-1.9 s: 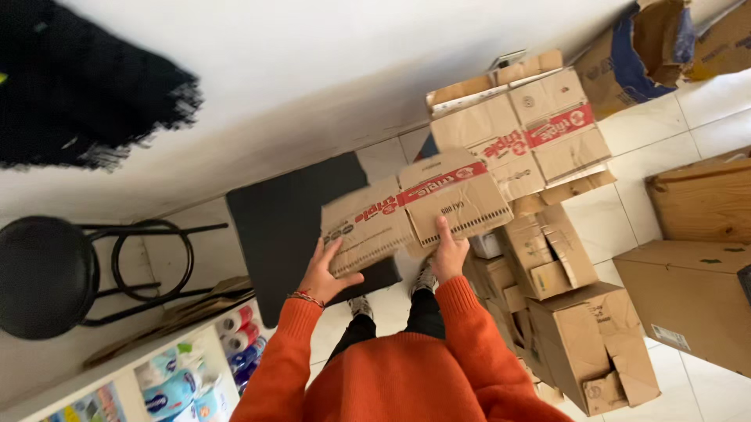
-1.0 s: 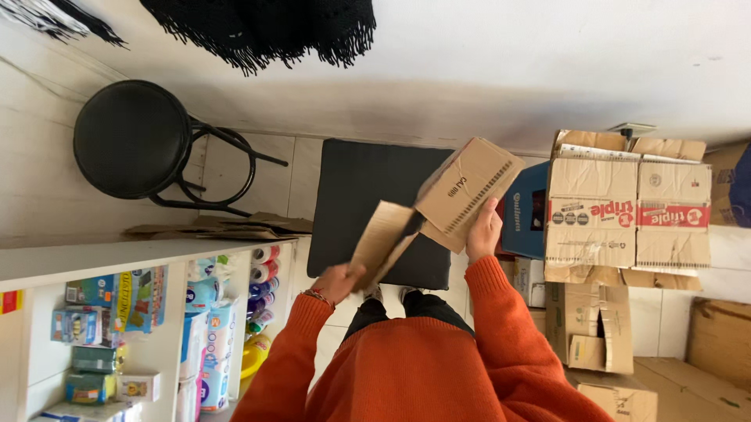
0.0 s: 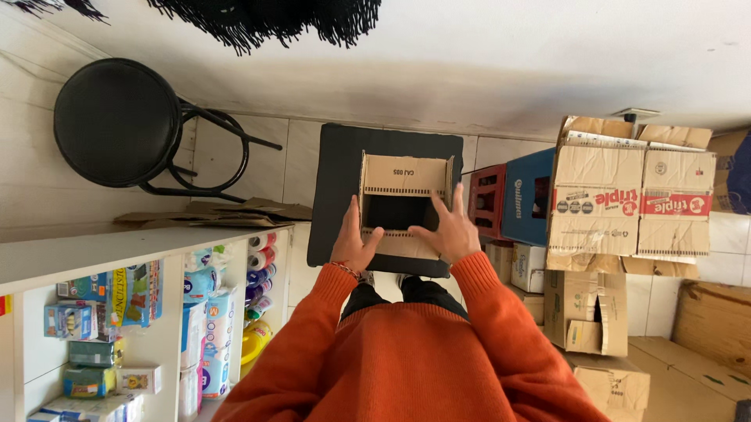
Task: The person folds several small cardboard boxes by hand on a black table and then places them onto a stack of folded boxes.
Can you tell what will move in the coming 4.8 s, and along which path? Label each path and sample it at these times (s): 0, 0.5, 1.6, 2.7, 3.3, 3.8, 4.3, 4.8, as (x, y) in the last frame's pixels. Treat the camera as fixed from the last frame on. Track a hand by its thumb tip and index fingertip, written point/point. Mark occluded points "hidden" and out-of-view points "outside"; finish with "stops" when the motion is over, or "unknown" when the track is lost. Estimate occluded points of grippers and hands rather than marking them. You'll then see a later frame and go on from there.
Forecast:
small brown cardboard box with red Triple label: (405, 206) (399, 209) (398, 216) (403, 217) (413, 192) (399, 219) (399, 213) (405, 209)
left hand: (386, 230)/(354, 196) (415, 213)/(412, 177) (391, 229)/(398, 213) (384, 200)/(390, 189) (342, 186)/(360, 190) (374, 273)/(358, 217) (378, 233)/(360, 228) (405, 228)/(410, 191)
right hand: (405, 231)/(430, 193) (429, 220)/(438, 181) (403, 246)/(393, 220) (417, 221)/(420, 210) (482, 203)/(455, 200) (416, 215)/(447, 197) (443, 213)/(425, 203) (412, 229)/(424, 195)

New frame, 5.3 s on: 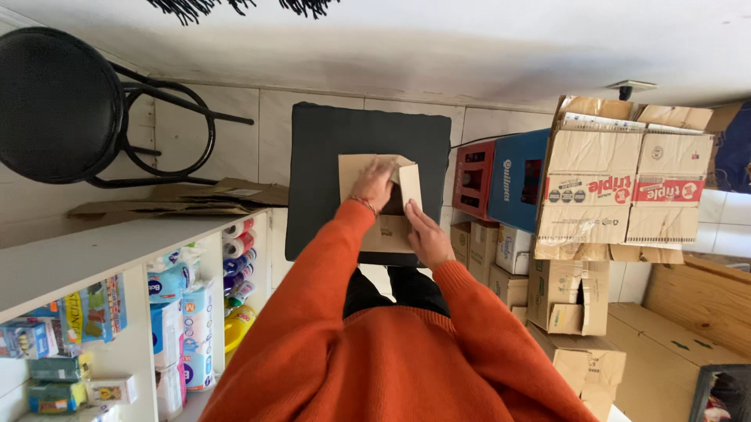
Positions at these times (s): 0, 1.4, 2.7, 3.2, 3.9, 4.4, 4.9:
small brown cardboard box with red Triple label: (379, 203) (380, 210) (447, 240) (502, 382) outside outside (517, 407)
left hand: (394, 179)/(398, 155) (368, 213)/(359, 196) (406, 191)/(415, 218) (497, 369)/(505, 327) outside outside outside/(469, 413)
right hand: (413, 230)/(405, 200) (379, 247)/(381, 236) (512, 283)/(484, 282) outside/(531, 419) outside outside (512, 419)/(509, 417)

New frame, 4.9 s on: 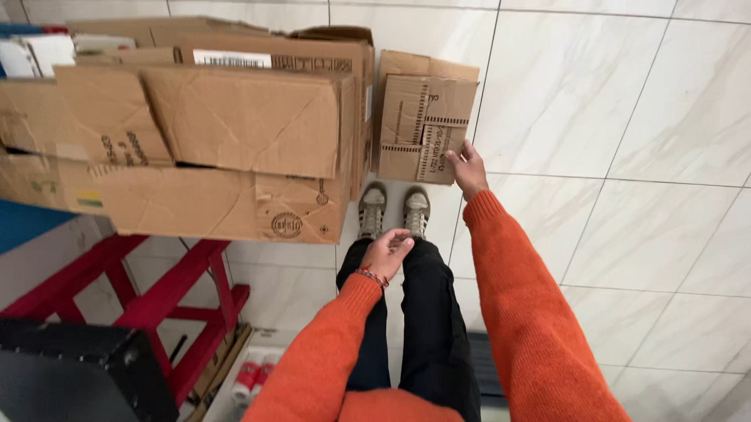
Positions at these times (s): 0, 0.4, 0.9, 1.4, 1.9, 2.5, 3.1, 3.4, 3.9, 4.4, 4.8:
small brown cardboard box with red Triple label: (426, 129) (418, 148) (418, 148) (418, 148) hidden hidden hidden hidden hidden hidden hidden
left hand: (412, 242)/(408, 233) (406, 255)/(405, 240) (207, 369)/(168, 353) outside/(10, 355) outside outside outside outside outside outside outside
right hand: (437, 150)/(454, 136) (427, 220)/(448, 191) (184, 412)/(171, 368) outside outside outside outside outside outside outside outside

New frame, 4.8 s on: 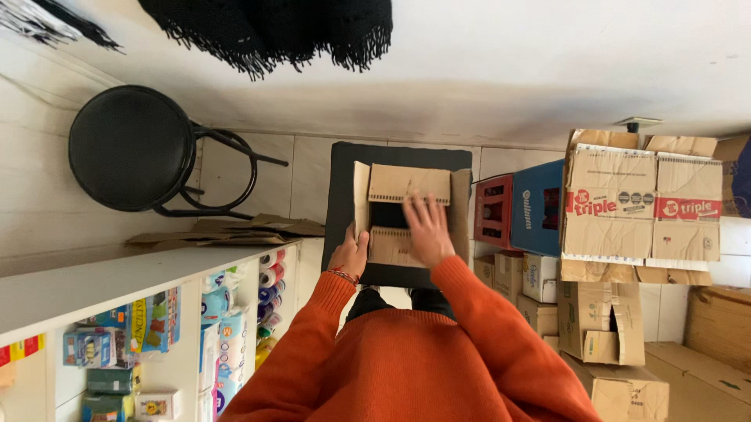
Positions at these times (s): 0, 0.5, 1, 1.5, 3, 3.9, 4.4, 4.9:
small brown cardboard box with red Triple label: (408, 216) (413, 218) (407, 214) (423, 252) (421, 229) (407, 233) (406, 236) (405, 229)
left hand: (364, 233)/(357, 234) (414, 228)/(402, 210) (409, 189)/(412, 181) (405, 207)/(409, 201) (385, 214)/(380, 195) (401, 261)/(374, 224) (386, 295)/(372, 237) (398, 255)/(404, 218)
right hand: (400, 249)/(398, 202) (440, 226)/(459, 197) (426, 240)/(423, 219) (424, 265)/(418, 249) (445, 232)/(460, 220) (426, 230)/(440, 229) (445, 225)/(438, 209) (412, 246)/(406, 218)

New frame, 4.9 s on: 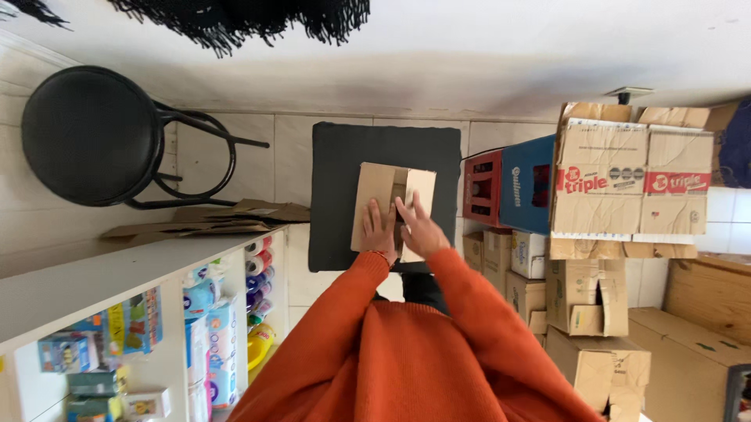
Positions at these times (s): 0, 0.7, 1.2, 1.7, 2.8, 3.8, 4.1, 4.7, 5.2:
small brown cardboard box with red Triple label: (393, 211) (390, 206) (392, 210) (387, 209) (412, 200) (488, 412) outside outside outside
left hand: (387, 239)/(392, 201) (398, 175)/(396, 159) (383, 213)/(392, 205) (373, 218)/(374, 196) (364, 184)/(365, 193) (483, 397)/(491, 355) outside/(504, 411) outside outside
right hand: (401, 229)/(393, 200) (420, 245)/(415, 210) (396, 238)/(391, 218) (386, 245)/(382, 228) (462, 210)/(449, 210) outside outside outside outside

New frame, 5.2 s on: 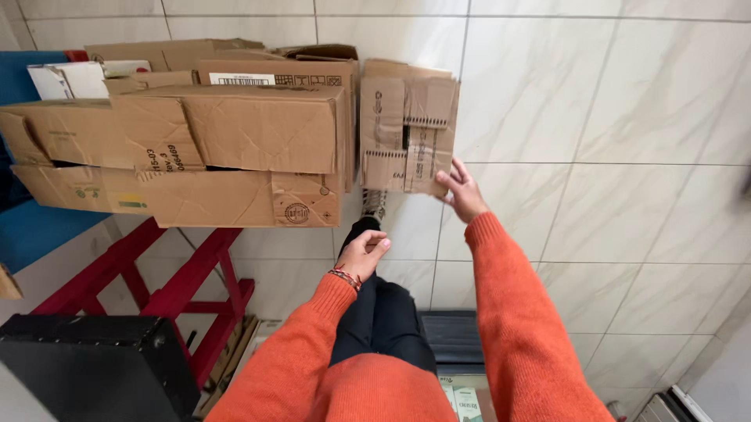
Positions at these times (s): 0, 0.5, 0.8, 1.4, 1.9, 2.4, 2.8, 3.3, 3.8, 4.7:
left hand: (391, 240)/(388, 234) (402, 234)/(399, 227) (396, 298)/(376, 259) (118, 387)/(128, 361) outside/(10, 274) outside outside/(13, 310) outside outside outside
right hand: (433, 172)/(450, 155) (429, 183)/(451, 160) (397, 250)/(367, 217) outside (21, 358)/(47, 341) outside/(31, 325) (12, 319)/(56, 301) outside outside outside

